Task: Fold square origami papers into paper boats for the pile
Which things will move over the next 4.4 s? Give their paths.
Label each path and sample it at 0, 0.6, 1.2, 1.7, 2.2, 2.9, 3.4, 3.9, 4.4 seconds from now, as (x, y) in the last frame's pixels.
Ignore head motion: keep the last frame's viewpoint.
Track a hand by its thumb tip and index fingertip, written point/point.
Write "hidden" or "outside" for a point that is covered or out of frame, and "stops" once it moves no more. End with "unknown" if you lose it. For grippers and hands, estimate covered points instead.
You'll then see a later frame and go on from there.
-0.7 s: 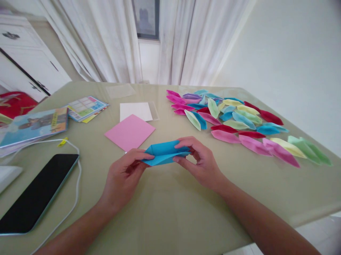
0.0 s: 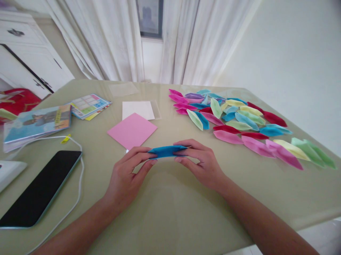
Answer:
right hand: (177, 158)/(172, 156) (174, 157)/(174, 157) (169, 168)/(168, 150) (175, 164)/(173, 156) (177, 161)/(171, 157) (178, 159)/(174, 154) (174, 163)/(169, 157) (176, 158)/(175, 156) (176, 162)/(171, 162)

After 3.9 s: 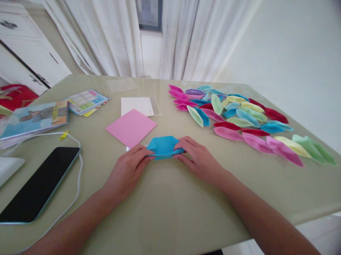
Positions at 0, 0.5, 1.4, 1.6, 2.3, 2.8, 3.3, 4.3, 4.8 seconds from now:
blue origami paper boat: (164, 147) (164, 150) (165, 147) (163, 148) (155, 155) (153, 155) (157, 163) (158, 161) (156, 160)
left hand: (153, 156)/(155, 157) (151, 158)/(158, 158) (157, 158)/(159, 154) (153, 155)/(155, 156) (161, 167)/(163, 165) (161, 169)/(165, 169) (162, 170)/(166, 172) stops
right hand: (176, 154)/(174, 152) (175, 159)/(171, 159) (174, 158)/(174, 154) (174, 159)/(174, 150) (171, 170)/(165, 160) (169, 173)/(168, 168) (170, 169)/(167, 168) (170, 170)/(169, 169) (169, 172)/(169, 170)

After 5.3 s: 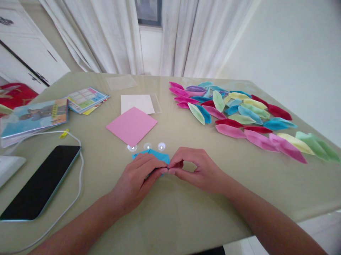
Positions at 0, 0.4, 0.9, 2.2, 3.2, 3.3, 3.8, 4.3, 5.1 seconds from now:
blue origami paper boat: (154, 156) (163, 146) (162, 146) (165, 143) (167, 144) (167, 143) (167, 150) (164, 146) (161, 155)
left hand: (164, 169)/(168, 170) (155, 151)/(153, 142) (156, 155)/(154, 152) (154, 148)/(151, 144) (158, 151)/(153, 148) (157, 151)/(153, 148) (161, 155)/(158, 157) (160, 154)/(159, 152) (157, 163)/(162, 151)
right hand: (169, 172)/(170, 170) (185, 151)/(186, 150) (178, 152)/(177, 147) (183, 141)/(186, 136) (177, 147)/(180, 137) (177, 148)/(178, 139) (179, 146)/(179, 140) (183, 140)/(179, 135) (171, 164)/(164, 143)

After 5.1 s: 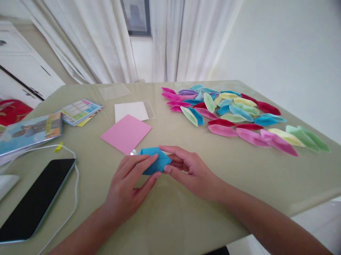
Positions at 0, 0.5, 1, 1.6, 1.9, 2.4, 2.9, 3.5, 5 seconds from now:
blue origami paper boat: (155, 161) (155, 165) (156, 167) (159, 165) (160, 163) (163, 162) (163, 164) (164, 164) (163, 158)
left hand: (152, 169)/(155, 157) (157, 179)/(162, 170) (157, 181)/(162, 175) (155, 179)/(162, 174) (151, 181)/(163, 177) (154, 181)/(162, 176) (152, 179)/(163, 176) (153, 179)/(162, 175) (152, 178)/(157, 172)
right hand: (165, 169)/(157, 148) (164, 175)/(154, 166) (164, 175)/(161, 171) (165, 177)/(162, 175) (163, 179)/(160, 177) (164, 179)/(161, 177) (165, 179)/(162, 177) (164, 179)/(162, 177) (166, 179)/(158, 172)

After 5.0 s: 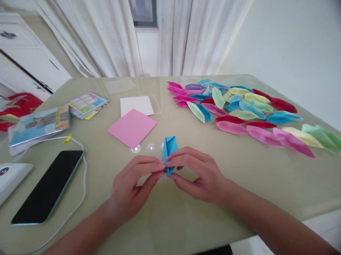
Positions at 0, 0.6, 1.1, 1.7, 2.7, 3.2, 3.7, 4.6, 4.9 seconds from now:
blue origami paper boat: (170, 154) (155, 146) (160, 143) (162, 147) (162, 150) (164, 178) (161, 191) (163, 193) (169, 192)
left hand: (158, 173)/(164, 167) (149, 154)/(143, 151) (156, 151)/(155, 153) (154, 149)/(156, 151) (148, 148)/(152, 148) (165, 167)/(170, 164) (166, 170)/(171, 172) (167, 170)/(171, 160) (164, 165)/(174, 163)
right hand: (172, 175)/(165, 168) (182, 157)/(172, 155) (177, 147)/(180, 140) (178, 144)/(179, 145) (177, 148)/(178, 144) (171, 167)/(171, 149) (170, 177)/(174, 171) (170, 175)/(174, 167) (172, 166)/(172, 157)

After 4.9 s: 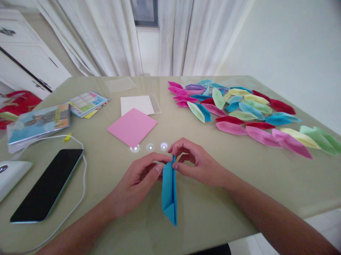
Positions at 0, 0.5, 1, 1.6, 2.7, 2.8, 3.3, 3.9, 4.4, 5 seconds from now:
blue origami paper boat: (169, 191) (181, 194) (168, 154) (166, 148) (170, 148) (170, 149) (168, 149) (166, 150) (166, 150) (167, 156)
left hand: (164, 164)/(174, 162) (163, 173)/(168, 173) (152, 156)/(157, 156) (154, 155)/(158, 154) (157, 158)/(161, 152) (156, 158)/(162, 154) (154, 153)/(158, 152) (152, 155)/(156, 155) (152, 154)/(155, 154) (157, 161)/(160, 160)
right hand: (172, 165)/(172, 157) (169, 170)/(167, 154) (179, 166)/(177, 157) (177, 150)/(173, 151) (178, 145)/(177, 146) (178, 144)/(177, 146) (175, 155)/(172, 149) (179, 152)/(176, 149) (180, 152)/(178, 149) (174, 161)/(170, 156)

